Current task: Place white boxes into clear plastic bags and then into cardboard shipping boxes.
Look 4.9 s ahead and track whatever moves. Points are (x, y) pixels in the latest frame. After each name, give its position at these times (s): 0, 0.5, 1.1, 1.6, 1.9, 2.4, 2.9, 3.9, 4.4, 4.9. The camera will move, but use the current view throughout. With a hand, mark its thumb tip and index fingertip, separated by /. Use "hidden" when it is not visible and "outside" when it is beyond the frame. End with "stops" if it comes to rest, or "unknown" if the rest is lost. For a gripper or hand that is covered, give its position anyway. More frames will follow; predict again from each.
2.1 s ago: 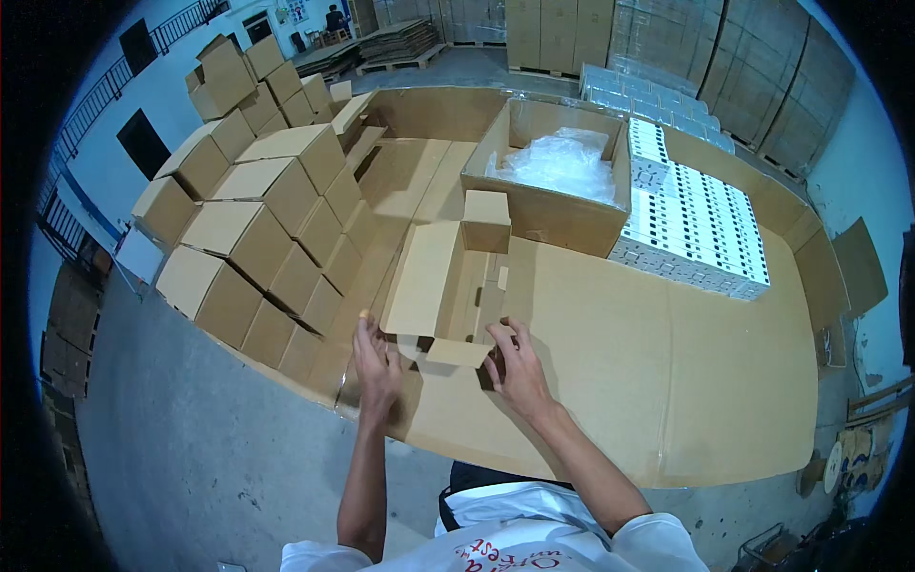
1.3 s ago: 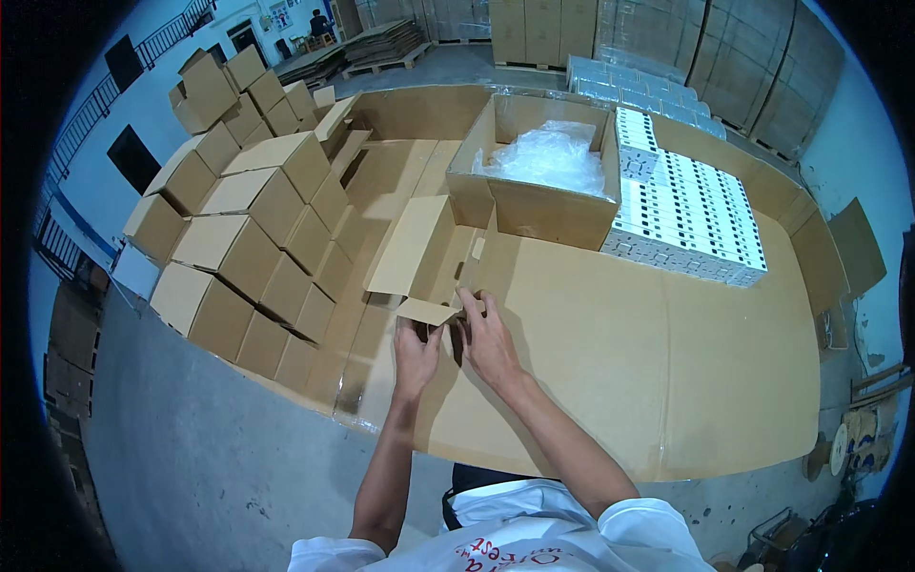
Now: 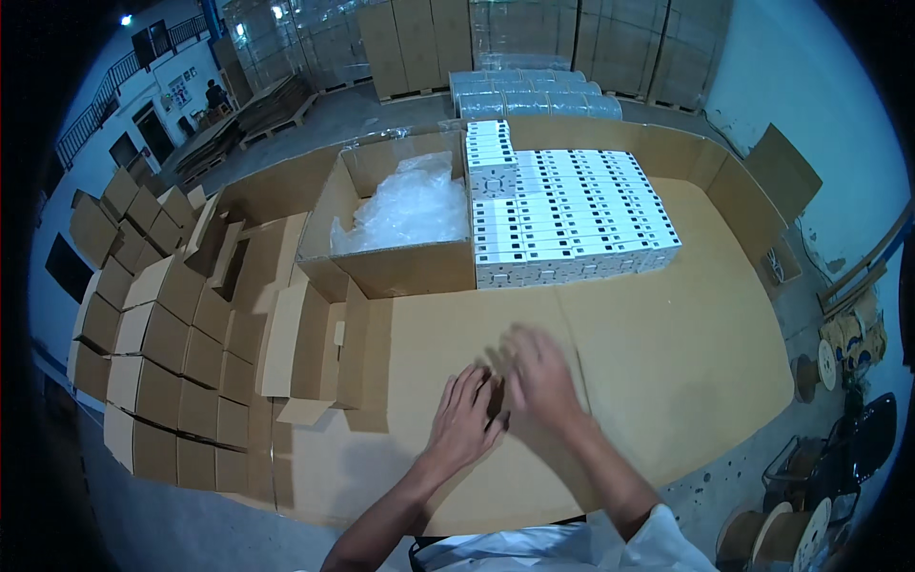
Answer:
small white box with logo: hidden hidden (502, 183) (457, 369) (456, 347) (467, 345) (462, 349) (477, 340) (463, 364) (463, 364)
clear plastic bag: hidden hidden hidden hidden hidden hidden hidden hidden (413, 240) (443, 448)
left hand: (500, 416)/(492, 380) (500, 381)/(494, 347) (485, 366)/(476, 338) (420, 357)/(442, 374) (429, 355)/(441, 353) (443, 359)/(440, 342) (433, 368)/(417, 334) (430, 224)/(415, 219) (379, 237)/(382, 225) (420, 421)/(425, 412)
right hand: (512, 371)/(509, 340) (507, 193)/(504, 160) (519, 197)/(515, 176) (473, 390)/(464, 370) (471, 376)/(467, 352) (482, 357)/(491, 348) (475, 364)/(488, 352) (486, 359)/(505, 327) (487, 385)/(512, 344) (502, 412)/(502, 391)

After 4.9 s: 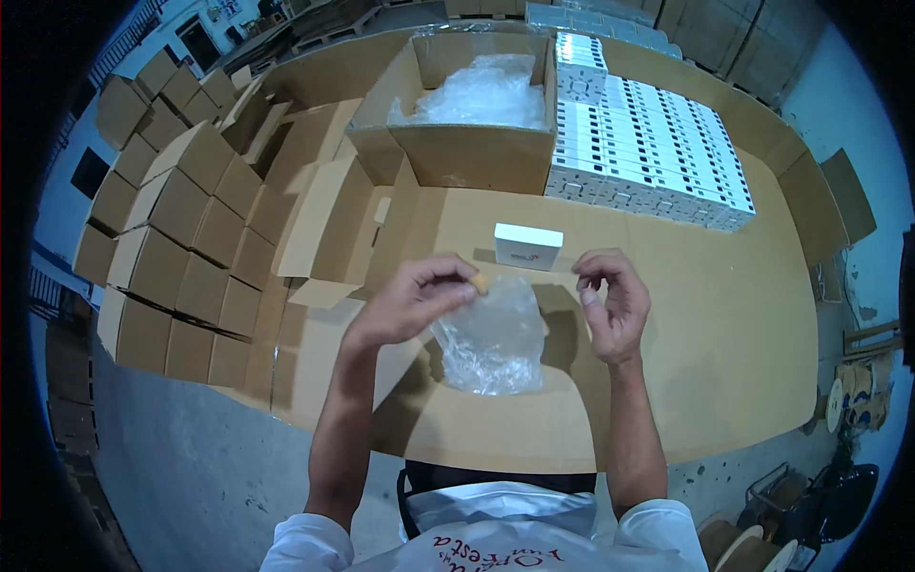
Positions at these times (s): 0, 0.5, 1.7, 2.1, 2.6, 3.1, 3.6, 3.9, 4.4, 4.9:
small white box with logo: (528, 247) (528, 247) (528, 247) (528, 247) (528, 247) (532, 235) (547, 226) (534, 249) (521, 269) (506, 265)
clear plastic bag: (490, 336) (495, 356) (496, 346) (496, 327) (498, 298) stops
left hand: (468, 293)/(476, 284) (495, 322)/(501, 313) (487, 308)/(486, 315) (491, 325)/(490, 282) (484, 316)/(481, 275) (485, 315)/(483, 276) (483, 315)/(482, 276) (487, 309)/(485, 276) (494, 310)/(491, 281) (490, 278)/(494, 271)
right hand: (580, 296)/(585, 269) (524, 335)/(523, 317) (529, 309)/(522, 310) (522, 314)/(530, 315) (551, 286)/(547, 258) (554, 254)/(554, 233) (577, 246)/(589, 235) (566, 256)/(579, 241) (554, 266)/(564, 252) (544, 253)/(553, 238)

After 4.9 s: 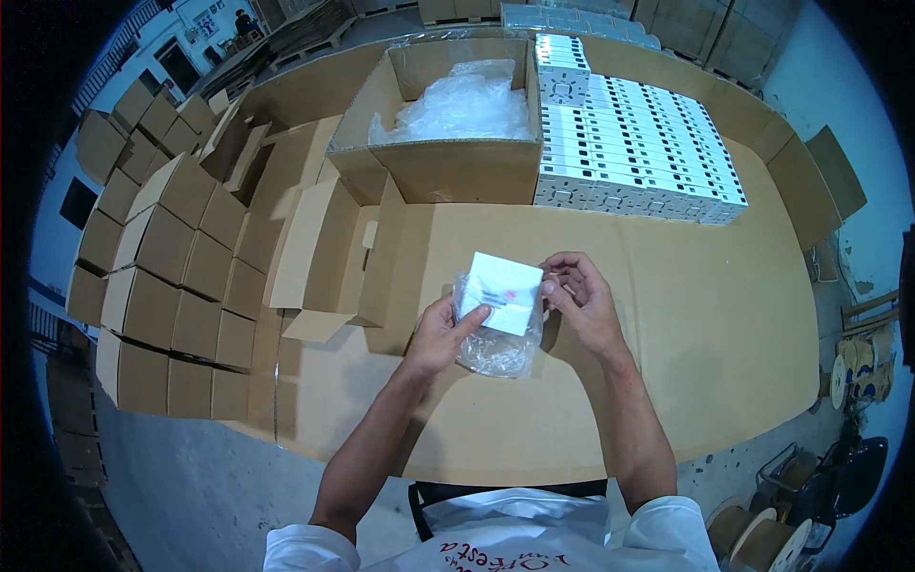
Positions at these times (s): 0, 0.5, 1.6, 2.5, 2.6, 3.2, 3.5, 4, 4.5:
small white box with logo: (502, 293) (499, 294) (504, 300) (505, 337) (505, 335) (504, 311) (506, 305) (494, 297) (375, 190)
clear plastic bag: (499, 325) (497, 316) (499, 296) (507, 334) (507, 332) (502, 305) (504, 303) (496, 297) (381, 186)
left hand: (487, 310)/(491, 301) (466, 294)/(480, 295) (491, 312)/(489, 281) (473, 368)/(485, 356) (474, 356)/(484, 346) (461, 287)/(481, 284) (461, 297)/(472, 271) (456, 316)/(453, 284) (440, 326)/(430, 283)
right hand: (541, 285)/(548, 267) (525, 302)/(534, 287) (525, 305)/(528, 278) (525, 367)/(516, 354) (525, 357)/(519, 342) (531, 312)/(517, 300) (517, 319)/(514, 295) (487, 306)/(485, 287) (338, 208)/(345, 190)

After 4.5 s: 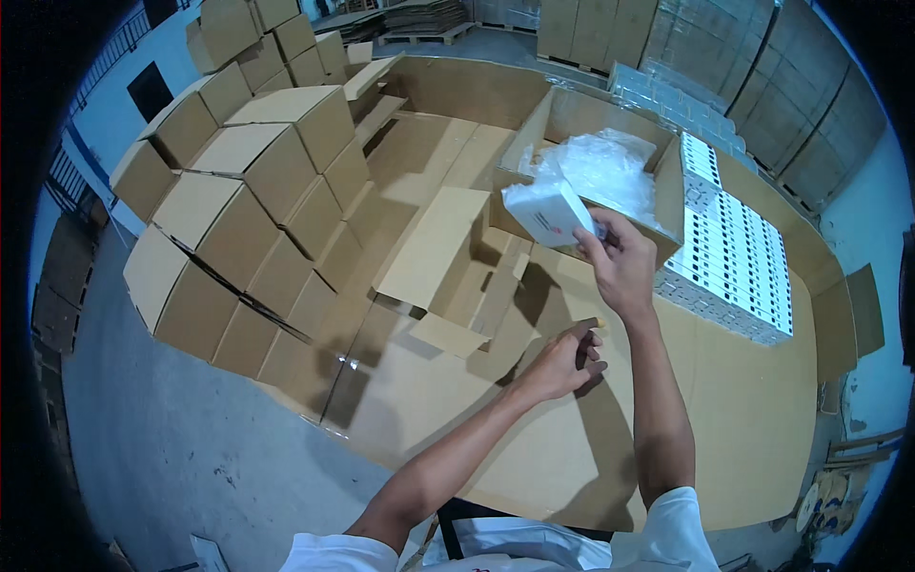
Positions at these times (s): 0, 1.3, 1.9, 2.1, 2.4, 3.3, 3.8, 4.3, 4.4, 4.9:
small white box with logo: (550, 214) (512, 218) (513, 205) stops
clear plastic bag: (546, 210) (509, 214) (512, 201) stops
small white box with logo: hidden hidden hidden hidden hidden (718, 315) (660, 360) (669, 347) stops
left hand: (598, 365)/(596, 324) (594, 363)/(595, 337) (645, 342)/(646, 315) (655, 340)/(654, 313) (658, 342)/(656, 314) (627, 342)/(623, 330) (632, 337)/(629, 334) (637, 353)/(632, 304) (634, 357)/(633, 306) (637, 335)/(633, 292)
right hand: (576, 233)/(582, 218) (527, 222)/(532, 212) (731, 181)/(733, 168) (751, 192)/(754, 176) (747, 196)/(752, 177) (713, 327)/(722, 309) (660, 381)/(668, 361) (667, 367)/(678, 357) (664, 369)/(678, 358) (662, 364)/(678, 348)

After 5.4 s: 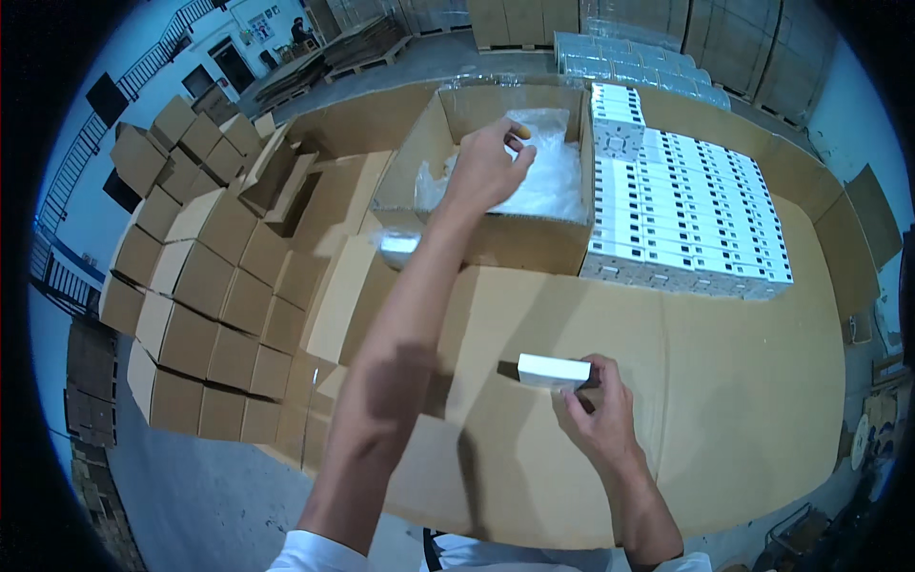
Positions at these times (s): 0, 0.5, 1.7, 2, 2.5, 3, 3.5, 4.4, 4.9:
small white box with logo: (553, 372) (560, 367) (550, 416) stops
clear plastic bag: hidden hidden (524, 374) (522, 457) (531, 459) (537, 468) (527, 514) (515, 493) (511, 471)
left hand: (534, 156)/(523, 140) (508, 173)/(494, 169) (466, 403)/(454, 363) (480, 465)/(473, 443) (494, 468)/(487, 444) (502, 477)/(478, 452) (530, 482)/(538, 458) (505, 458)/(500, 423) (508, 491)/(506, 450)
right hand: (569, 392)/(585, 364) (575, 383)/(590, 354) (587, 457)/(629, 410) (564, 465)/(582, 445) (569, 454)/(572, 454) (567, 463)/(572, 460) (557, 477)/(558, 472) (543, 480)/(547, 481) (544, 488)/(545, 483)

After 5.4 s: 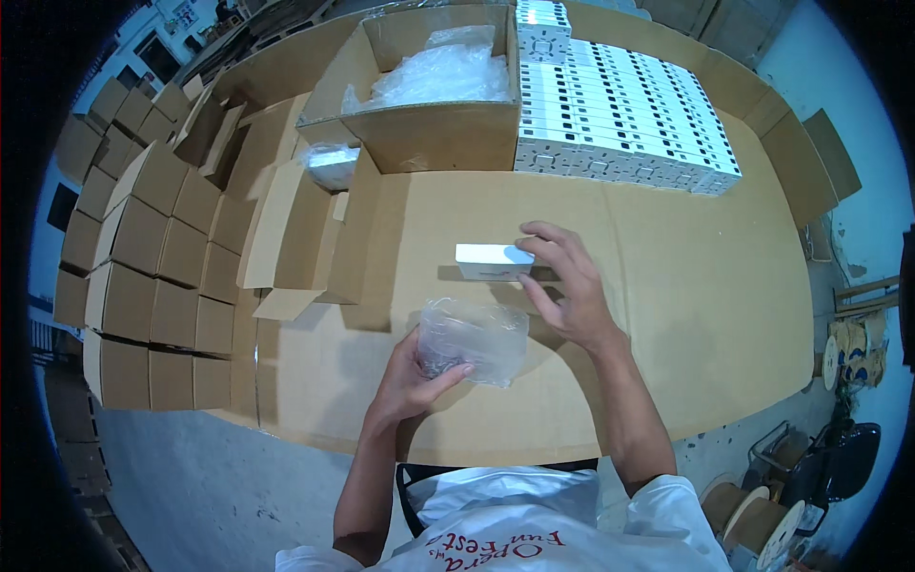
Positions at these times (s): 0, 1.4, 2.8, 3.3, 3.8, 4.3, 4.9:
small white box with logo: (495, 262) (492, 293) (467, 319) (479, 324) (474, 300) (479, 306) (483, 308)
clear plastic bag: (473, 342) (474, 340) (467, 316) (476, 319) (469, 299) (475, 300) (474, 304)
left hand: (470, 370)/(459, 330) (470, 366)/(457, 329) (452, 310)/(452, 295) (443, 304)/(460, 302) (464, 318)/(462, 289) (444, 302)/(460, 305) (456, 310)/(455, 282)
right hand: (528, 279)/(523, 248) (522, 303)/(540, 276) (505, 297)/(508, 287) (521, 288)/(517, 286) (501, 309)/(493, 281) (502, 311)/(491, 286) (501, 318)/(497, 291)

